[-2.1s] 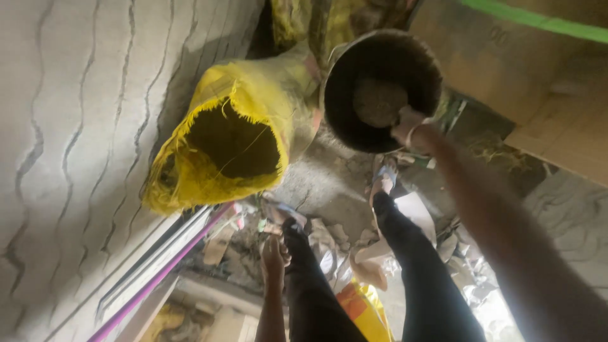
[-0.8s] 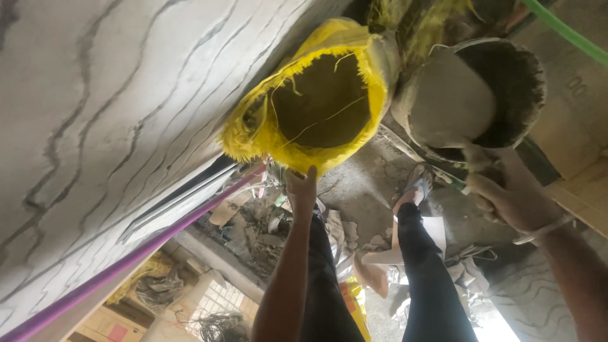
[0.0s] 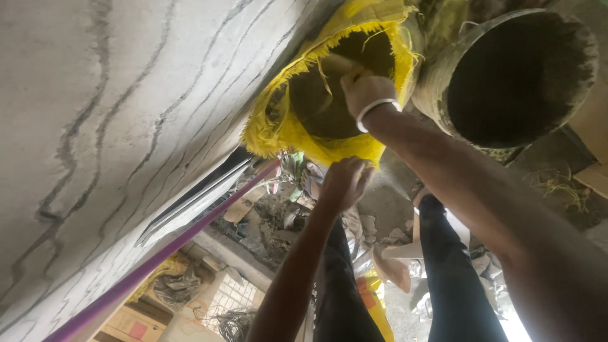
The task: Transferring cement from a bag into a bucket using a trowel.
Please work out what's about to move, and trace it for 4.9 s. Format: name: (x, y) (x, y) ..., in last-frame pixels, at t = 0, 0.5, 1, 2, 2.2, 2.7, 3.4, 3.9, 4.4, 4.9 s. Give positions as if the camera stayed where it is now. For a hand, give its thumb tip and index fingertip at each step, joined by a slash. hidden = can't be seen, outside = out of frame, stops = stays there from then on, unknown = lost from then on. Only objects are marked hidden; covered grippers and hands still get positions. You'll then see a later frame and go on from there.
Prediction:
metal trowel: (340, 66) (367, 57) (363, 80) (310, 112) (309, 108) (360, 96) (455, 117) (555, 80) (529, 76) (527, 55)
yellow woven cement bag: (333, 81) (329, 88) (335, 86) (331, 88) (336, 88) (350, 84) (370, 83) stops
cement-stained bucket: (511, 80) (511, 80) (511, 80) (511, 80) (511, 80) (511, 80) (511, 80) (511, 80) (498, 85) (494, 85)
left hand: (370, 169)/(367, 167) (370, 171)/(373, 164) (377, 167)/(376, 161) (358, 173)/(365, 168) (360, 174)/(367, 167) (363, 168)/(364, 161) (400, 169)/(403, 162) (449, 171)/(454, 159) (435, 100)/(415, 102) (419, 95)/(407, 98)
right hand: (355, 92)/(353, 76) (377, 76)/(369, 60) (374, 111)/(373, 100) (327, 141)/(326, 123) (329, 139)/(325, 119) (388, 135)/(383, 110) (498, 180)/(491, 143) (563, 139)/(562, 117) (533, 115)/(540, 92) (542, 100)/(544, 81)

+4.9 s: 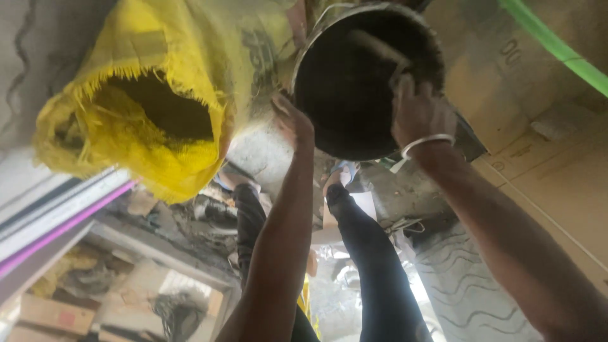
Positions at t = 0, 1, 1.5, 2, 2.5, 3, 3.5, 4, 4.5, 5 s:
metal trowel: (385, 53) (360, 96) (351, 111) (379, 50) hidden hidden hidden hidden hidden hidden
right hand: (397, 110)/(403, 86) (378, 97)/(383, 97) (357, 121)/(358, 112) (383, 93)/(385, 61) (360, 78)/(362, 81) (365, 119)/(362, 113) (367, 111)/(369, 99) (375, 98)/(363, 65) (351, 99)/(355, 96) (371, 124)/(371, 126)

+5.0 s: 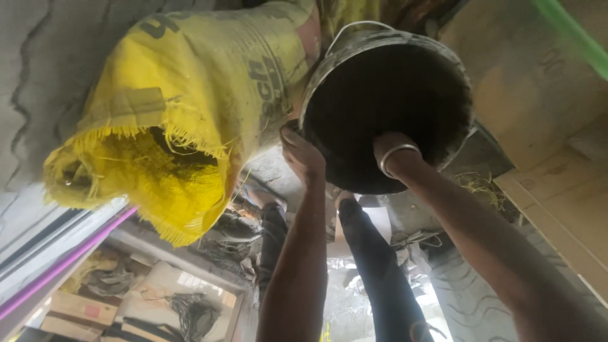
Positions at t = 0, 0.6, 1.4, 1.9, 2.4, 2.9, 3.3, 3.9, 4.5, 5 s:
metal trowel: hidden (397, 86) hidden hidden (374, 123) hidden hidden hidden (396, 99) hidden
right hand: (388, 150)/(389, 151) (420, 152)/(402, 110) (374, 111)/(377, 112) (366, 135)/(371, 138) (372, 137)/(375, 129) (386, 109)/(379, 83) (364, 118)/(367, 116) (378, 142)/(380, 142) (438, 146)/(419, 117) (392, 119)/(386, 91)

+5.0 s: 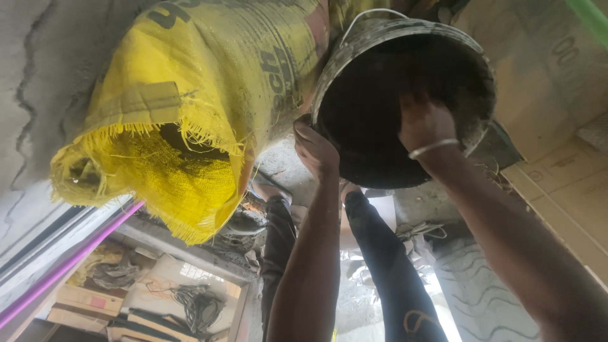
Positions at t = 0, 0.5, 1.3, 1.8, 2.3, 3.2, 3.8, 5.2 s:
metal trowel: hidden hidden (381, 127) hidden hidden (405, 112) (421, 143) (400, 176)
cement-stained bucket: (403, 103) (406, 102) (404, 103) (405, 98) (409, 103) (397, 100) (392, 115) (392, 115)
left hand: (298, 123)/(311, 115) (296, 122)/(308, 114) (297, 122)/(309, 116) (295, 121)/(308, 115) (297, 122)/(307, 116) (293, 121)/(306, 116) (290, 165)/(284, 155) (130, 197)/(134, 185)
right hand: (411, 115)/(405, 85) (392, 109)/(397, 110) (398, 148)/(400, 133) (426, 111)/(434, 78) (385, 95)/(390, 86) (431, 164)/(416, 147) (427, 199)/(440, 170) (410, 240)/(410, 214)

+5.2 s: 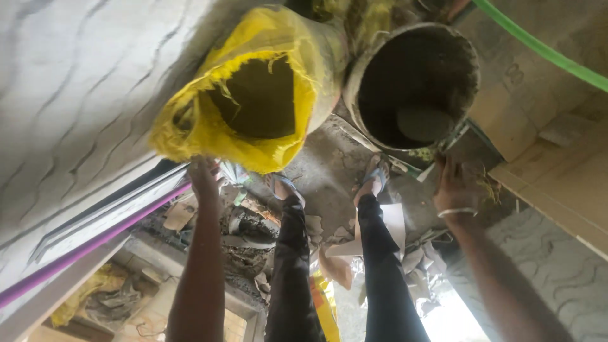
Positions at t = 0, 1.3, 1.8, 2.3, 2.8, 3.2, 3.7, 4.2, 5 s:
metal trowel: (426, 125) (467, 210) (276, 121) (271, 74) (277, 72) (277, 87) (276, 102) (275, 117) (256, 117)
yellow woven cement bag: (249, 93) (251, 93) (254, 97) (249, 96) (253, 101) (277, 103) (271, 109) stops
left hand: (202, 157)/(199, 154) (184, 135)/(188, 132) (178, 131)/(178, 134) (172, 135)/(177, 135) (186, 138)/(192, 143) (230, 142)/(239, 144) (197, 148)/(203, 146) (208, 141)/(218, 153) (208, 147)/(213, 155)
right hand: (439, 179)/(438, 153) (447, 217)/(455, 211) (312, 171)/(324, 162) (264, 94)/(272, 85) (272, 103)/(278, 99) (297, 92)/(299, 72) (305, 96)/(313, 103) (286, 111)/(295, 111) (260, 139)/(271, 134)

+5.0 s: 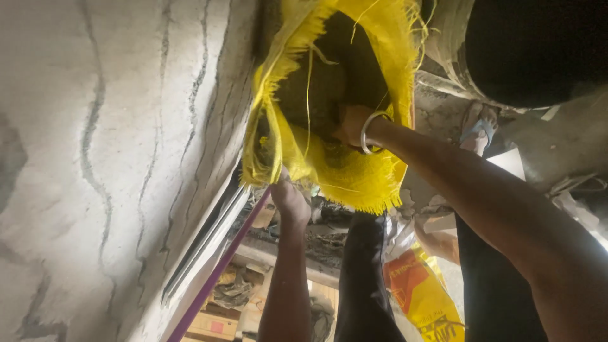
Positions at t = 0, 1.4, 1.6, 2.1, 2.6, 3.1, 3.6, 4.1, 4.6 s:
metal trowel: (325, 109) (370, 128) (427, 103) (554, 8) (544, 18) outside (490, 74) (343, 74) hidden
yellow woven cement bag: (334, 95) (308, 89) (313, 92) (311, 96) (306, 104) (308, 94) (312, 97) (297, 101) (301, 99)
left hand: (284, 164)/(290, 168) (243, 170)/(256, 168) (245, 172)/(250, 162) (242, 174)/(245, 181) (243, 174)/(251, 175) (241, 166)/(250, 167) (245, 163)/(244, 161) (238, 166)/(246, 161) (243, 167)/(257, 175)
right hand: (337, 135)/(347, 124) (436, 182)/(428, 161) (501, 178)/(496, 154) (555, 81)/(561, 76) (543, 71)/(550, 80) (606, 64)/(604, 60) (508, 170)/(516, 166) (330, 100)/(338, 88) (347, 84)/(351, 83)

